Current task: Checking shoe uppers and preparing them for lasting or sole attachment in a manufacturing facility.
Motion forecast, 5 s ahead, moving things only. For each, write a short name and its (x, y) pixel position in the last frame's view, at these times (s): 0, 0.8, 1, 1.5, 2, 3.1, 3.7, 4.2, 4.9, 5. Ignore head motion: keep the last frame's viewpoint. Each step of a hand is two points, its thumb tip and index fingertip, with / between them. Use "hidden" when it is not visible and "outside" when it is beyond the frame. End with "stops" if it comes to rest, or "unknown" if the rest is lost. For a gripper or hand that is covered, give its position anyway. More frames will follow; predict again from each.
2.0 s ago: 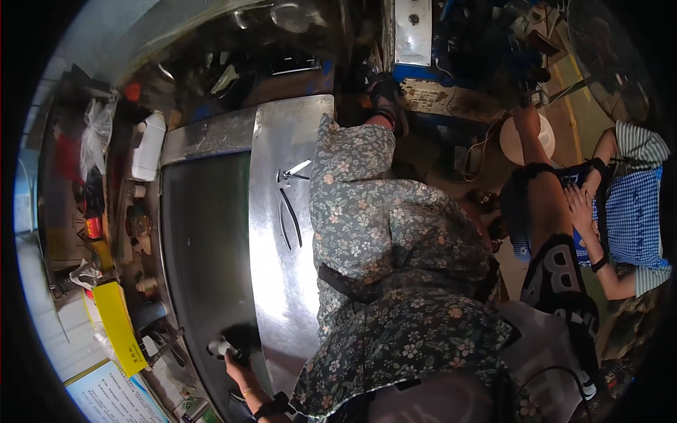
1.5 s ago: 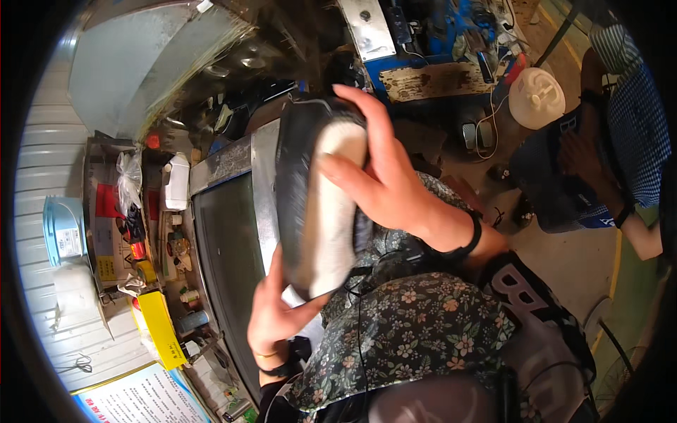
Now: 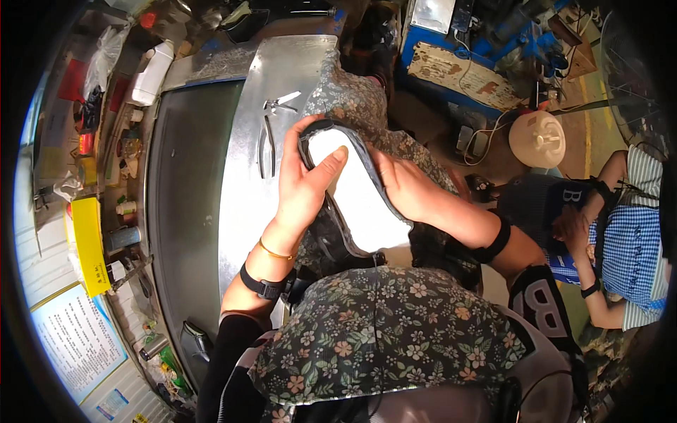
black leather shoe upper on last with white insole: (352, 192) (321, 189) (316, 199) (345, 184) (336, 182) (378, 172) (354, 83) (279, 12) stops
left hand: (345, 155)/(322, 121) (287, 134)/(290, 131) (302, 177)/(292, 158) (299, 105)/(328, 89) (358, 138)/(359, 113) (412, 187)/(395, 110) (302, 157)/(285, 139) (302, 145)/(284, 127) (303, 149)/(292, 134) (281, 169)/(273, 155)
right hand: (372, 161)/(360, 159) (335, 186)/(351, 137) (327, 209)/(355, 148) (378, 214)/(377, 135) (384, 157)/(373, 120) (409, 165)/(385, 98) (438, 73)/(417, 68) (282, 20)/(294, 12) (358, 162)/(345, 137) (355, 166)/(343, 143)

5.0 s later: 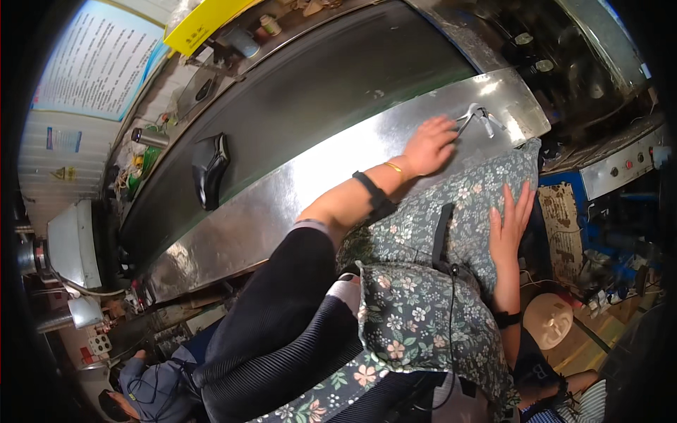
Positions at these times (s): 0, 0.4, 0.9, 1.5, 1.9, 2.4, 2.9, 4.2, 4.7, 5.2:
black leather shoe upper on last with white insole: (209, 169) (217, 158) (225, 149) (555, 245) (513, 262) (505, 244) (480, 245) (460, 201) (468, 220) (483, 232)
left hand: (444, 151)/(450, 137) (222, 181)/(215, 183) (249, 159)/(237, 169) (396, 203)/(431, 204) (516, 233)/(520, 175) (516, 198)/(530, 175) (510, 205)/(521, 182) (503, 139)/(518, 155) (514, 192)/(524, 178) (526, 234)/(542, 199)
right hand: (496, 211)/(505, 190) (499, 209)/(509, 188) (495, 210)/(505, 189) (582, 268)/(617, 223) (518, 227)/(523, 219) (507, 254)/(515, 240) (498, 222)/(507, 215) (484, 228)/(501, 206) (523, 187)/(517, 168) (529, 228)/(543, 191)

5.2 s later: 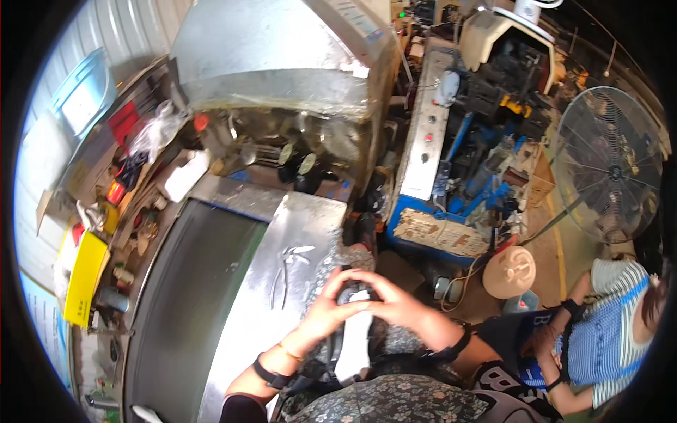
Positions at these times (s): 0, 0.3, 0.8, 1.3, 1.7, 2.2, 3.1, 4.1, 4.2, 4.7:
black leather shoe upper on last with white insole: (353, 333) (396, 341) (279, 220) (254, 159) stops
left hand: (372, 310)/(363, 275) (364, 338)/(375, 312) (309, 302)/(301, 286) (304, 301)/(297, 285) (326, 304)/(319, 287) (351, 312)/(344, 287) (347, 307)/(339, 284) (396, 319)/(400, 300) (396, 320)/(401, 301) (383, 315)/(381, 292)
right hand: (368, 306)/(356, 272) (441, 320)/(412, 309) (293, 202)/(290, 198) (308, 288)/(301, 285) (384, 355)/(385, 353) (386, 351)/(388, 349) (486, 238)/(494, 238) (482, 239)/(487, 242) (482, 239)/(487, 242) (480, 236)/(482, 236)

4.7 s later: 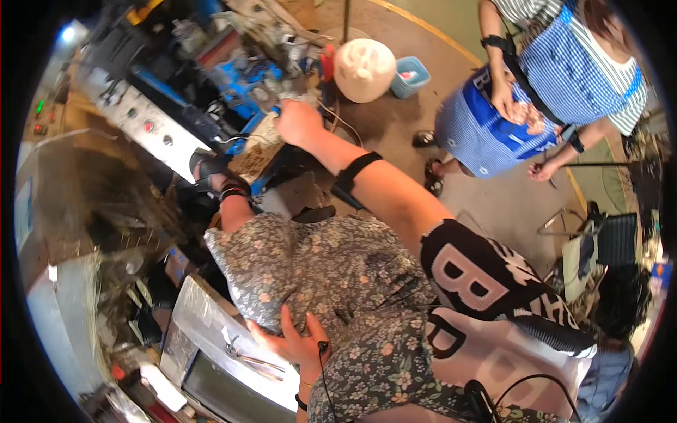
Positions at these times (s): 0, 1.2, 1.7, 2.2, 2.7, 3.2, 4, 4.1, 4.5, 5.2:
left hand: (307, 316)/(281, 310) (305, 311)/(290, 302) (294, 312)/(287, 310) (298, 311)/(293, 311) (294, 319)/(289, 317) (312, 305)/(300, 305) (266, 288)/(245, 280) (268, 290)/(246, 281) (267, 290)/(244, 283) (262, 293)/(242, 286)
right hand: (282, 120)/(285, 114) (286, 110)/(292, 105) (282, 113)/(290, 106) (287, 112)/(292, 106) (279, 126)/(279, 116) (308, 291)/(300, 289) (289, 306)/(282, 300) (286, 308)/(281, 302) stops

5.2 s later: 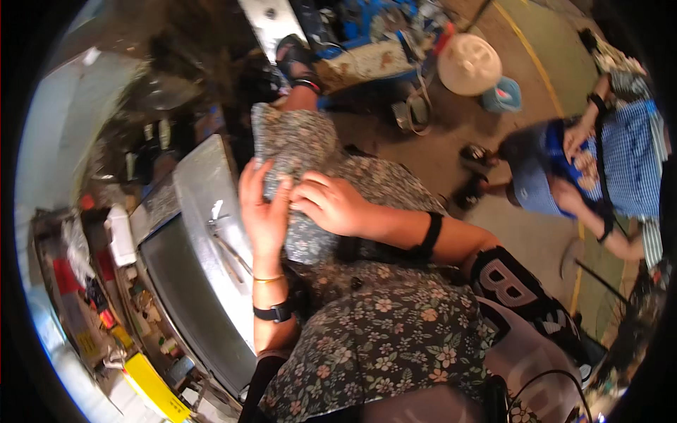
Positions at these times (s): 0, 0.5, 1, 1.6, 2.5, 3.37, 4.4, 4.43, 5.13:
right hand: (298, 206)/(299, 199) (297, 205)/(301, 201) (294, 203)/(300, 199) (297, 207)/(299, 201) (298, 212)/(301, 203) (295, 210)/(301, 200) (295, 212)/(300, 205) (295, 213)/(300, 205) (321, 248)/(322, 241)

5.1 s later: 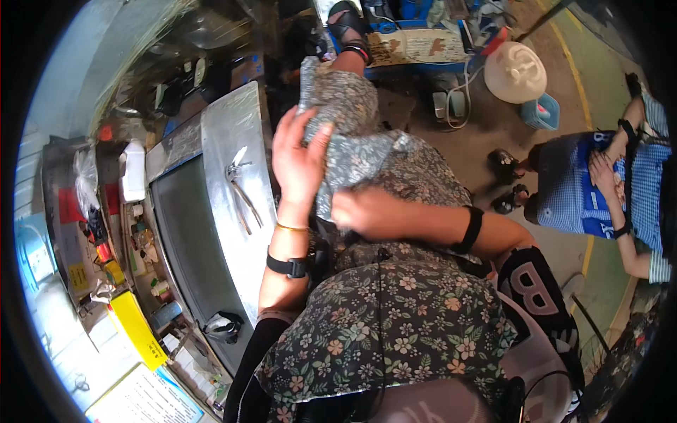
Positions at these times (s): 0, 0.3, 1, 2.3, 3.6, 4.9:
black leather shoe upper on last with white insole: (223, 327) (223, 327) (223, 327) (223, 327) (223, 327) (209, 293)
left hand: (330, 131)/(313, 114) (332, 150)/(324, 128) (317, 165)/(315, 156) (318, 158)/(318, 155) (295, 182)/(295, 185) (189, 262)/(191, 257)
right hand: (344, 213)/(347, 206) (341, 245)/(343, 234) (342, 241)/(340, 233) (342, 240)/(340, 233) (332, 249)/(333, 243) (315, 260)/(315, 252)

